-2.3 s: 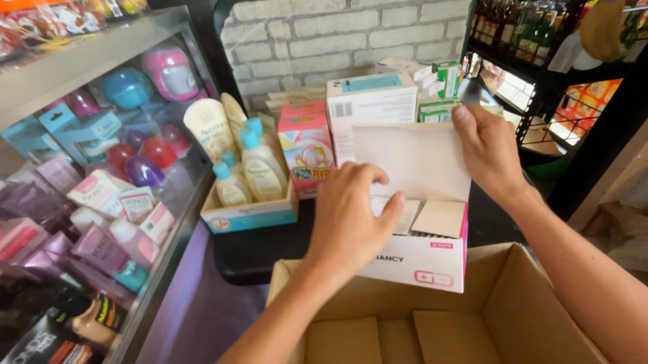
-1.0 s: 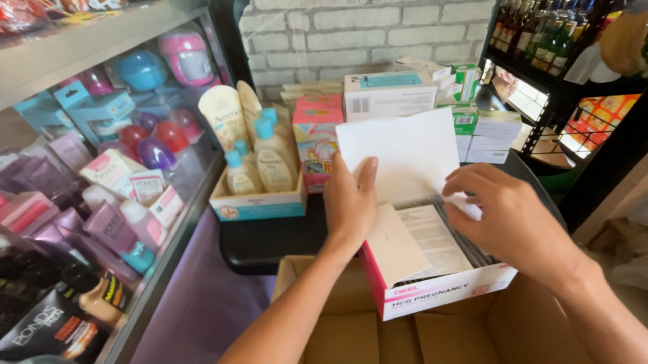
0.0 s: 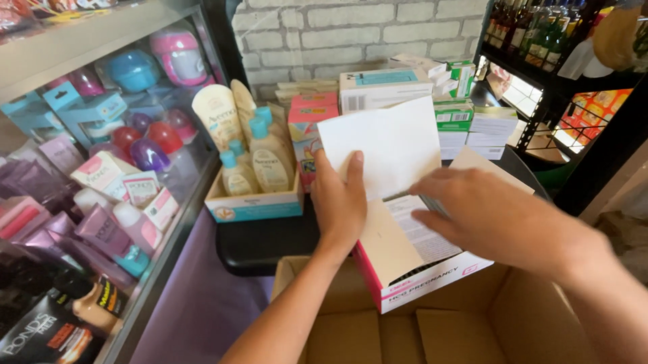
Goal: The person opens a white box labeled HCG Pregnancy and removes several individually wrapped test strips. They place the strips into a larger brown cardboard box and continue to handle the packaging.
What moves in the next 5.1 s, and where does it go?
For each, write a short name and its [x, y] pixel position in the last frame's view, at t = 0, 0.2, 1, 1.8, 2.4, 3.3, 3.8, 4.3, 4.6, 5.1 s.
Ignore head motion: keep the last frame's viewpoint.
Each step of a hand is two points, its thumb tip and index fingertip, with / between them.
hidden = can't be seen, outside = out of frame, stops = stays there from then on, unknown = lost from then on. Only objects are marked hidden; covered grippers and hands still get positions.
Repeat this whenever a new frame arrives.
white and pink HCG pregnancy test box: [420, 238] [422, 239] [423, 231] [418, 224] [420, 226] [441, 233] [443, 231] [443, 230] stops
white instruction leaflet: [421, 231] [406, 214] [414, 195] [507, 179] hidden hidden [523, 218] [523, 218] hidden hidden
left hand: [359, 156]/[340, 151] [361, 158]/[338, 151] [404, 182]/[350, 156] [384, 185]/[351, 157] [353, 176]/[360, 168] [376, 195]/[381, 168] [370, 194]/[389, 183] [368, 191]/[385, 182] [368, 191]/[386, 180] [369, 192]/[383, 164]
right hand: [412, 220]/[412, 195] [408, 230]/[419, 207] [405, 201]/[422, 155] [529, 166]/[522, 164] [428, 191]/[426, 184] [414, 221]/[437, 204] [402, 219]/[418, 215] [416, 226]/[440, 217] [397, 230]/[414, 221] [411, 206]/[437, 218]

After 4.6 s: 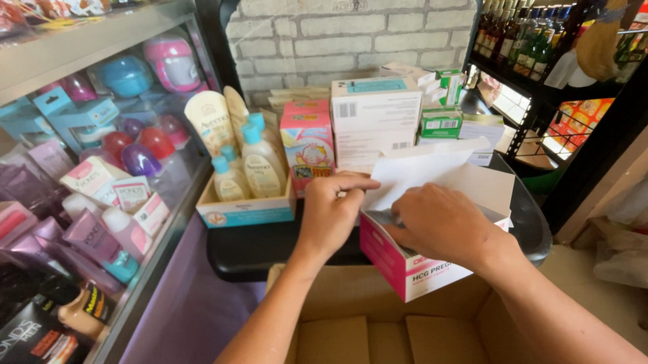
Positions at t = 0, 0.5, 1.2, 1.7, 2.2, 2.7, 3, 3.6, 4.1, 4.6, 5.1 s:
white and pink HCG pregnancy test box: [430, 233] [433, 227] [446, 219] [456, 208] [450, 207] [452, 209] [450, 222] [446, 223] [421, 230] [435, 233] [435, 233]
handful of wrapped test packets: [387, 220] [409, 227] [423, 215] [428, 215] [422, 214] [417, 224] [419, 225] [437, 208] [440, 163] [463, 138] [456, 140]
left hand: [357, 193]/[374, 183] [358, 195]/[371, 167] [369, 206]/[387, 162] [369, 215]/[390, 158] [368, 214]/[387, 160] [370, 215]/[395, 162] [374, 215]/[399, 165] [368, 198]/[374, 160] [349, 176]/[352, 164] [405, 171]/[356, 120] [418, 195]/[378, 139]
right hand: [386, 232]/[402, 224] [398, 208]/[425, 220] [417, 228]/[427, 221] [414, 232]/[419, 204] [421, 223]/[414, 192] [404, 239]/[422, 224] [402, 243]/[421, 217] [403, 222]/[414, 183] [405, 164]/[398, 151] [407, 163]/[398, 140] [403, 161]/[393, 120]

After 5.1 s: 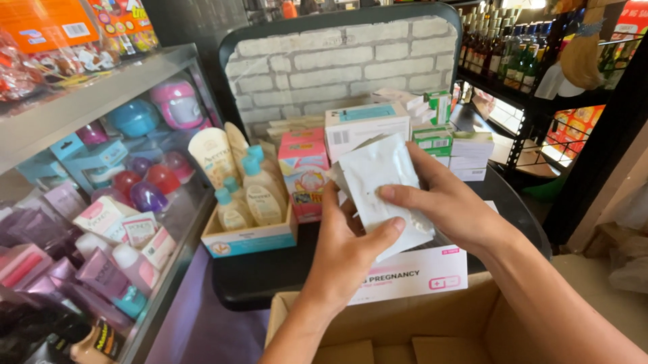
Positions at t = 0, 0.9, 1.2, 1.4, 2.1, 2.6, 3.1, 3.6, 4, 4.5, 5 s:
handful of wrapped test packets: [383, 194] [340, 182] [340, 182] [336, 182] [312, 205] [338, 208] [339, 207] [326, 214] [338, 216] [350, 231] [350, 268]
left hand: [399, 223]/[361, 171] [356, 206]/[317, 152] [346, 218]/[323, 159] [340, 217]/[330, 177] [308, 201]/[328, 175] [333, 213]/[351, 180] [333, 224]/[353, 180] [340, 215]/[347, 175] [351, 218]/[355, 190] [366, 232]/[371, 199] [352, 274]/[386, 252]
right hand: [384, 191]/[375, 152] [364, 216]/[370, 160] [365, 222]/[374, 152] [360, 223]/[355, 172] [374, 234]/[378, 189] [370, 202]/[370, 157] [383, 184]/[387, 162] [360, 201]/[361, 171] [368, 199]/[373, 186] [383, 199]/[386, 203] [406, 260]/[419, 280]

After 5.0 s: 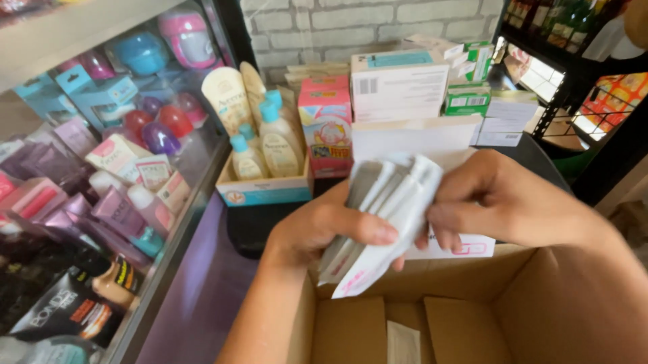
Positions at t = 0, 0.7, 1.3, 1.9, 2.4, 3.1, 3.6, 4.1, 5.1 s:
white and pink HCG pregnancy test box: [430, 197] [430, 197] [430, 197] [430, 197] [430, 197] [430, 197] [463, 183] [433, 159] [323, 226]
handful of wrapped test packets: [377, 222] [398, 328] [390, 321] [322, 288] [360, 362] [350, 328] stops
single white wrapped test packet: [403, 344] [403, 344] outside [369, 359] outside outside hidden hidden hidden
batch of wrapped test packets: [412, 200] [412, 200] [412, 200] [412, 200] [412, 200] [412, 200] [408, 194] [381, 169] [353, 228]
left hand: [382, 229]/[418, 208] [390, 348]/[380, 344] [374, 334]/[367, 331] [369, 323]/[359, 324] [379, 342]/[378, 328] [370, 179]/[319, 136] [373, 207]/[353, 138] [333, 208]/[315, 101] [289, 200]/[252, 183]
right hand: [437, 220]/[447, 242] outside/[430, 345] outside [418, 362]/outside outside/[417, 344] [498, 168]/[522, 137] [478, 191]/[478, 191] [493, 104]/[459, 101] [392, 199]/[386, 157]

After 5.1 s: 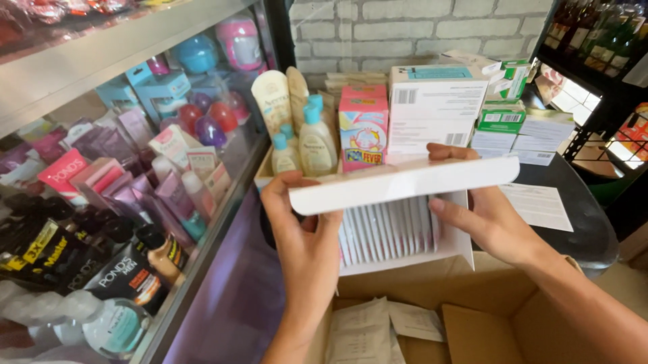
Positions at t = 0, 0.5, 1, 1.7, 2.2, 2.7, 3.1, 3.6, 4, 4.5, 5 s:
white and pink HCG pregnancy test box: [397, 212] [366, 209] [371, 215] [391, 214] [477, 177] [523, 115] [452, 173] [452, 163] [452, 164] [445, 159] [445, 159]
batch of wrapped test packets: [387, 231] hidden hidden [397, 326] [397, 326] [397, 326] [397, 326] [397, 326] [397, 326] [378, 354] [393, 362]
left hand: [336, 196]/[303, 177] [314, 209]/[318, 197] [339, 213]/[314, 167] [329, 193]/[338, 169] [422, 139]/[399, 125] [502, 43]/[457, 100] [444, 113]/[397, 110] [418, 154]/[395, 114] [425, 158]/[412, 114] [376, 283]/[387, 285] [354, 296]/[355, 297]
right hand: [433, 204]/[429, 163] [469, 236]/[446, 187] [469, 231]/[460, 193] [480, 228]/[463, 185] [545, 139]/[520, 120] [621, 84]/[597, 76] [490, 151]/[500, 149] [542, 112]/[565, 86] [432, 247]/[425, 244] [392, 353]/[349, 323] [394, 357]/[372, 319]

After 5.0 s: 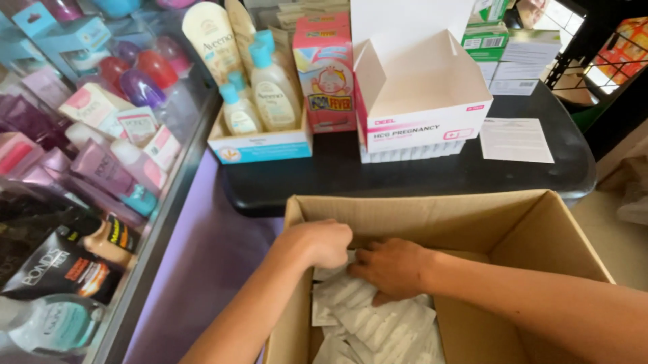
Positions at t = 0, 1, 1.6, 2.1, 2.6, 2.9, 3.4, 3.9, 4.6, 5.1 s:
white and pink HCG pregnancy test box: [420, 93] [420, 93] [420, 94] [427, 99] [432, 94] [428, 76] [445, 48] [396, 40] [444, 22] [451, 29]
batch of wrapped test packets: [375, 318] [405, 306] stops
left hand: [333, 254]/[335, 253] [376, 185]/[377, 184] [378, 72]/[356, 40] [403, 108]/[395, 88] [401, 97]/[374, 79] [395, 100]/[374, 56] [408, 85]/[361, 23] [320, 71]/[343, 53] [408, 79]/[358, 15] [409, 70]/[371, 26]
right hand: [378, 308]/[354, 273] [385, 225]/[402, 214] [445, 106]/[456, 110] [488, 79]/[497, 71] [490, 85]/[493, 71] [494, 78]/[505, 58] [530, 62]/[567, 22] [468, 103]/[521, 38] [539, 68]/[573, 7] [538, 60]/[554, 20]

